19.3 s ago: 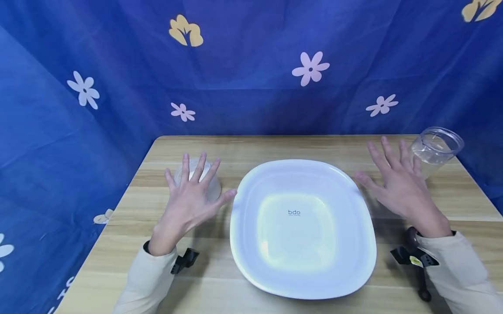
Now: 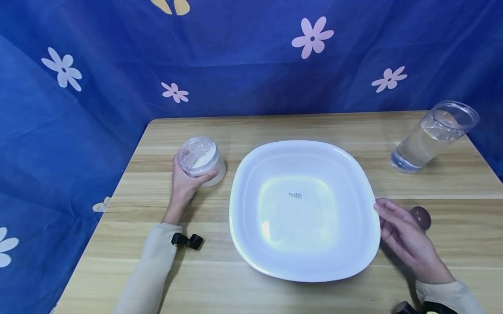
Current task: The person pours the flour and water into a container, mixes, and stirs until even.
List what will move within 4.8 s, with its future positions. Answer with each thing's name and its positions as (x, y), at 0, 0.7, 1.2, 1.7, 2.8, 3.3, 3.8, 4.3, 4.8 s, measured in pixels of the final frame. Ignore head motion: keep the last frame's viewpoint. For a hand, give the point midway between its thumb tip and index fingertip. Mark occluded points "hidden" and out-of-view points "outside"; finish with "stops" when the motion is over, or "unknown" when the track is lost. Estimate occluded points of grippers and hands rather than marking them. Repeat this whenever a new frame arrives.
tall clear water container: (432, 137) (432, 137) (432, 137) (432, 137) (428, 141) (414, 140) (396, 142) (369, 148) (362, 155)
left hand: (185, 160) (201, 197) (214, 202) (221, 204) stops

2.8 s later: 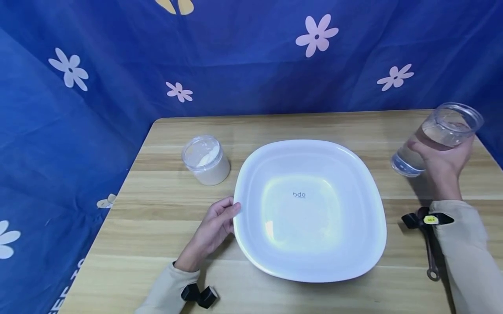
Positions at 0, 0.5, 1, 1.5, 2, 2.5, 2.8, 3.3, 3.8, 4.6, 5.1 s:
tall clear water container: (435, 140) (421, 139) (402, 142) (375, 148) (367, 155) (366, 158) stops
right hand: (425, 131) (407, 128) (380, 138) (360, 152) (354, 158) (351, 159) stops

